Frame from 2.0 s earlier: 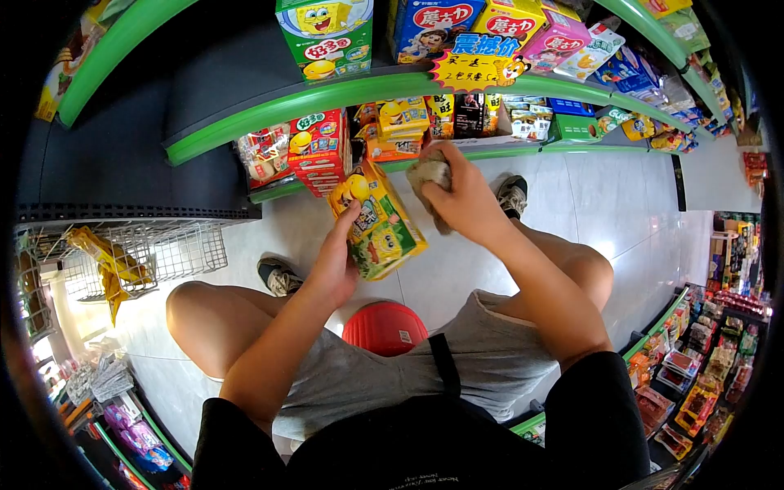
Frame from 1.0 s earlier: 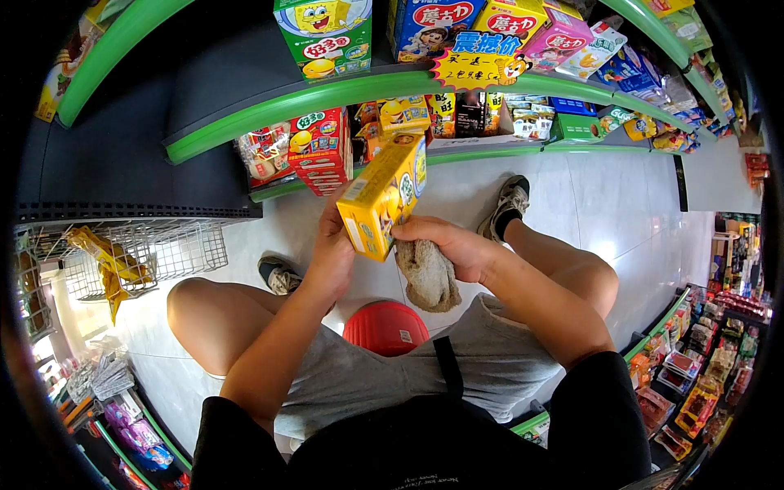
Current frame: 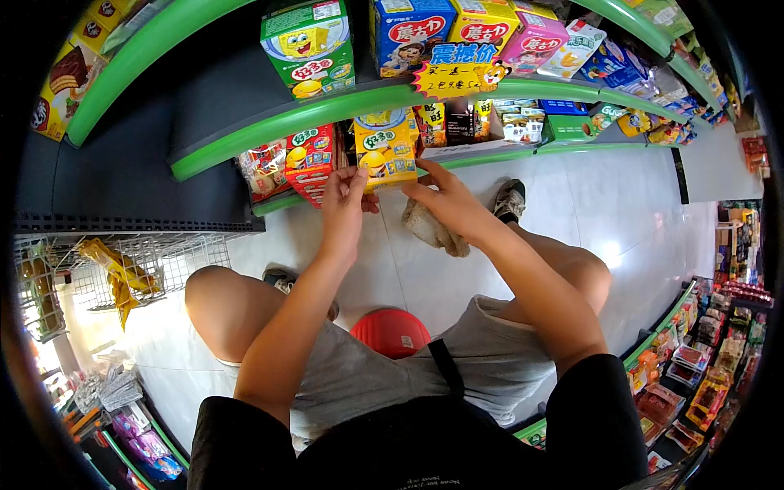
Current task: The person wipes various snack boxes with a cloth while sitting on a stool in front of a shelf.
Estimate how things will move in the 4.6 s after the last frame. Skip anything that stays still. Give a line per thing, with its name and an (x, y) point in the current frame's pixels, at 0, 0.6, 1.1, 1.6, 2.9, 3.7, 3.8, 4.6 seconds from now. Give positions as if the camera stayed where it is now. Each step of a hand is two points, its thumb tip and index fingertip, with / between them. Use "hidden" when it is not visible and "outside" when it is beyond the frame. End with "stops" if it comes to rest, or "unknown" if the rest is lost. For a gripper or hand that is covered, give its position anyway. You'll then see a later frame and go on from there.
yellow SpongeBob snack box: (387, 146) (398, 122) stops
grey wiping cloth: (432, 228) (408, 171) (403, 168) (416, 174) (367, 211) (379, 239) (388, 242) (335, 201)
left hand: (363, 170)/(362, 173) (381, 128)/(371, 128) (380, 131)/(366, 125) (369, 134)/(361, 129) (282, 172)/(270, 153) (272, 184)/(270, 174) (275, 178)/(277, 175) (292, 163)/(287, 150)
right hand: (405, 188)/(411, 166) (404, 142)/(427, 117) (398, 140)/(423, 115) (415, 143)/(434, 122) (356, 229)/(340, 197) (383, 256)/(380, 243) (382, 249)/(381, 234) (322, 169)/(323, 151)

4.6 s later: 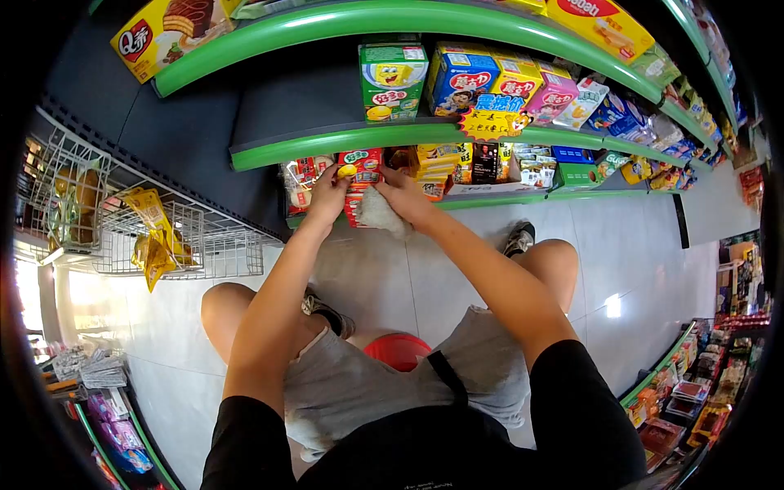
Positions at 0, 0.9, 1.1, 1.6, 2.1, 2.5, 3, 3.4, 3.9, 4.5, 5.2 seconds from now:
grey wiping cloth: (382, 213) (340, 230) (312, 166) (300, 93) (291, 87) (293, 84) (287, 91) (388, 211) (401, 215) (393, 233) (309, 182)
red SpongeBob snack box: (359, 167) (285, 175) (257, 117) (261, 71) hidden hidden hidden (270, 62) (270, 62) (270, 62) hidden
red SpongeBob snack box: hidden hidden (361, 177) (361, 177) (361, 177) (361, 177) (361, 177) (361, 177) (361, 177) (355, 188) (274, 99)
left hand: (348, 175)/(342, 165) (268, 204)/(250, 182) (245, 149)/(229, 133) (251, 85)/(248, 75) (254, 68)/(254, 62) (257, 60)/(256, 54) (251, 63)/(248, 59) (298, 146)/(302, 149) (351, 179)/(356, 179) (350, 210)/(340, 200) (277, 135)/(249, 107)
right hand: (377, 183)/(376, 171) (304, 202)/(316, 178) (272, 146)/(279, 138) (274, 74)/(292, 54) (271, 63)/(279, 48) (275, 49)/(281, 40) (278, 65)/(289, 58) (357, 187)/(360, 187) (387, 192)/(386, 196) (380, 206)/(379, 200) (307, 141)/(310, 87)

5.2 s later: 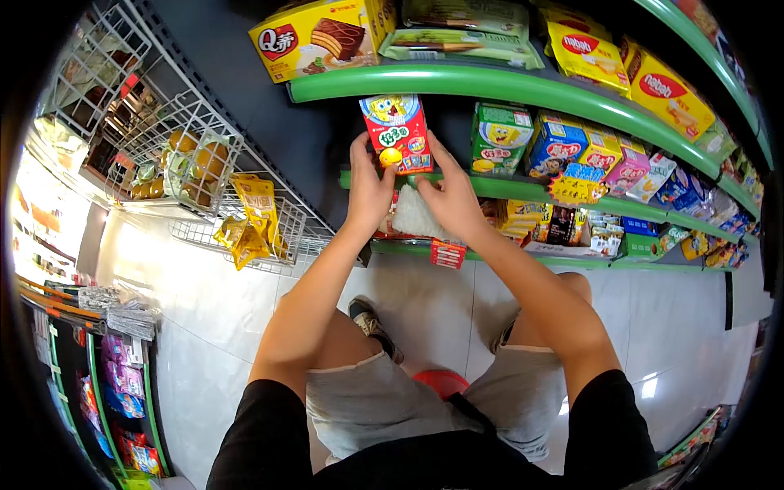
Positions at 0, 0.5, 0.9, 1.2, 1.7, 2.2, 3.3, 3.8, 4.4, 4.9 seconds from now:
grey wiping cloth: (419, 214) (389, 161) (388, 139) (391, 135) (392, 135) (390, 134) (459, 248) (488, 275) (474, 268) (481, 268)
red SpongeBob snack box: (397, 134) (374, 117) hidden hidden hidden hidden (383, 100) stops
red SpongeBob snack box: (448, 246) (448, 246) (448, 246) (448, 246) (448, 246) (448, 246) (448, 246) (448, 246) (455, 220) (445, 230)
left hand: (394, 166)/(374, 134) (368, 126)/(357, 107) (373, 112)/(369, 106) (365, 99)/(371, 101) (368, 100)/(371, 103) (359, 97)/(370, 99) (432, 198)/(411, 208) (437, 230)/(431, 220) (447, 223)/(444, 225) (436, 218)/(434, 214)
right hand: (423, 178)/(433, 132) (381, 130)/(391, 108) (384, 110)/(385, 110) (388, 105)/(386, 106) (392, 107)/(389, 108) (388, 105)/(386, 107) (441, 222)/(448, 225) (481, 255)/(480, 254) (464, 245)/(463, 238) (475, 246)/(472, 237)

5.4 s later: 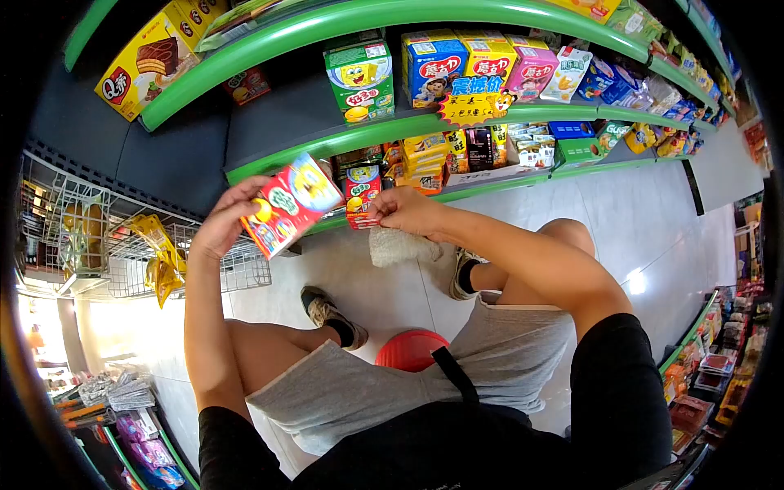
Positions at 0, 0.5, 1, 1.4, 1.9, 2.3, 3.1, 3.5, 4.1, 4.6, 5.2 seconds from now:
grey wiping cloth: (401, 246) (338, 224) (282, 188) (271, 176) (266, 142) (264, 133) (261, 134) (260, 133) (261, 133) (280, 165) (375, 241)
red SpongeBob snack box: (290, 205) (239, 128) (245, 114) (233, 112) (247, 102) (249, 100) (247, 101) (246, 101) (247, 100) (242, 94) (242, 94)
left hand: (257, 209)/(274, 185) (229, 150)/(224, 136) (239, 130)/(232, 112) (233, 123)/(225, 107) (245, 110)/(238, 99) (241, 103)/(236, 94) (240, 107)/(236, 97) (240, 105)/(235, 97) (236, 107)/(229, 96) (218, 119)/(254, 130) (367, 232)/(360, 218)
right hand: (379, 227)/(373, 220) (314, 189)/(307, 172) (270, 151)/(287, 110) (252, 142)/(260, 116) (252, 114)/(257, 98) (252, 105)/(253, 96) (252, 104)/(254, 96) (246, 106)/(252, 96) (249, 106)/(257, 94) (278, 121)/(279, 118) (353, 202)/(350, 211)

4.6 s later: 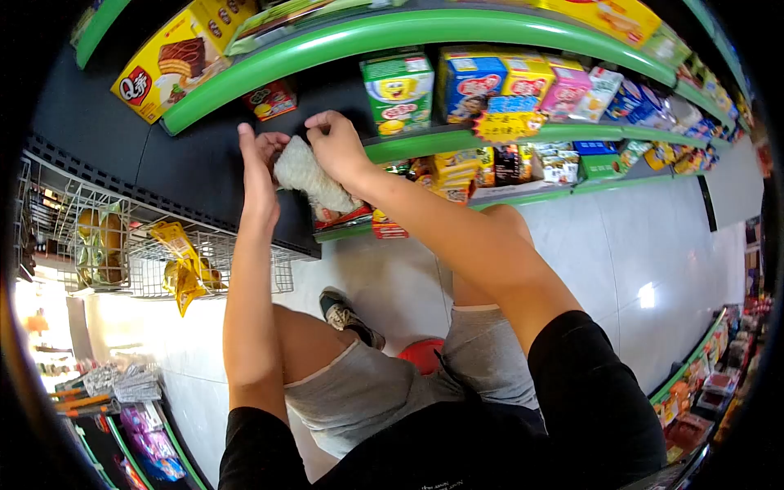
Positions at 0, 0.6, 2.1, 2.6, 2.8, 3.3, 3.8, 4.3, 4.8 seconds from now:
grey wiping cloth: (311, 175) (405, 257) (417, 246) (402, 256) (366, 234) (310, 186) (296, 168) (299, 161) (298, 159)
red SpongeBob snack box: (387, 219) (387, 219) (386, 209) (366, 213) (303, 161) (263, 122) (261, 114) stops
left hand: (248, 126)/(285, 139) (399, 248)/(391, 233) (374, 215)/(370, 208) (347, 243)/(337, 202) (302, 188)/(278, 161) (266, 140)/(251, 121) (261, 125)/(249, 106) stops
right hand: (310, 130)/(311, 126) (385, 217)/(381, 224) (392, 209)/(399, 209) (386, 225)/(387, 194) (350, 197)/(350, 147) (280, 144)/(293, 102) (268, 126)/(283, 103) (270, 121)/(280, 107) (271, 120)/(284, 103)

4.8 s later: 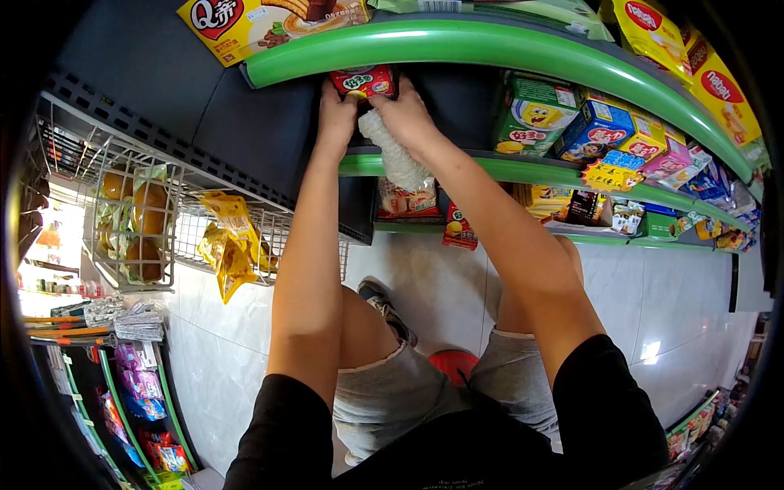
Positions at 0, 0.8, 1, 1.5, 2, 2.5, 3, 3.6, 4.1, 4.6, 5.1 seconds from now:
grey wiping cloth: (394, 149) (518, 262) (520, 273) (499, 267) (488, 261) (503, 294) (451, 217) (399, 156) (417, 142) (432, 130) (417, 125)
red SpongeBob snack box: (459, 228) (459, 228) (459, 228) (467, 218) (464, 218) (454, 255) (383, 131) (352, 105) (354, 94) (355, 99) (353, 102)
left hand: (356, 93)/(345, 72) (459, 238)/(460, 235) (449, 237)/(447, 230) (460, 231)/(451, 227) (462, 226)/(456, 225) (447, 276)/(444, 240) (377, 156)/(360, 115) (343, 115)/(332, 92) (342, 105)/(335, 81) (292, 76)/(307, 67) (305, 73)/(328, 65)
right hand: (375, 98)/(389, 80) (477, 242)/(480, 245) (484, 250)/(489, 255) (473, 241)/(475, 239) (467, 234)/(468, 233) (472, 280)/(478, 251) (430, 170)/(445, 134) (383, 118)/(395, 99) unknown

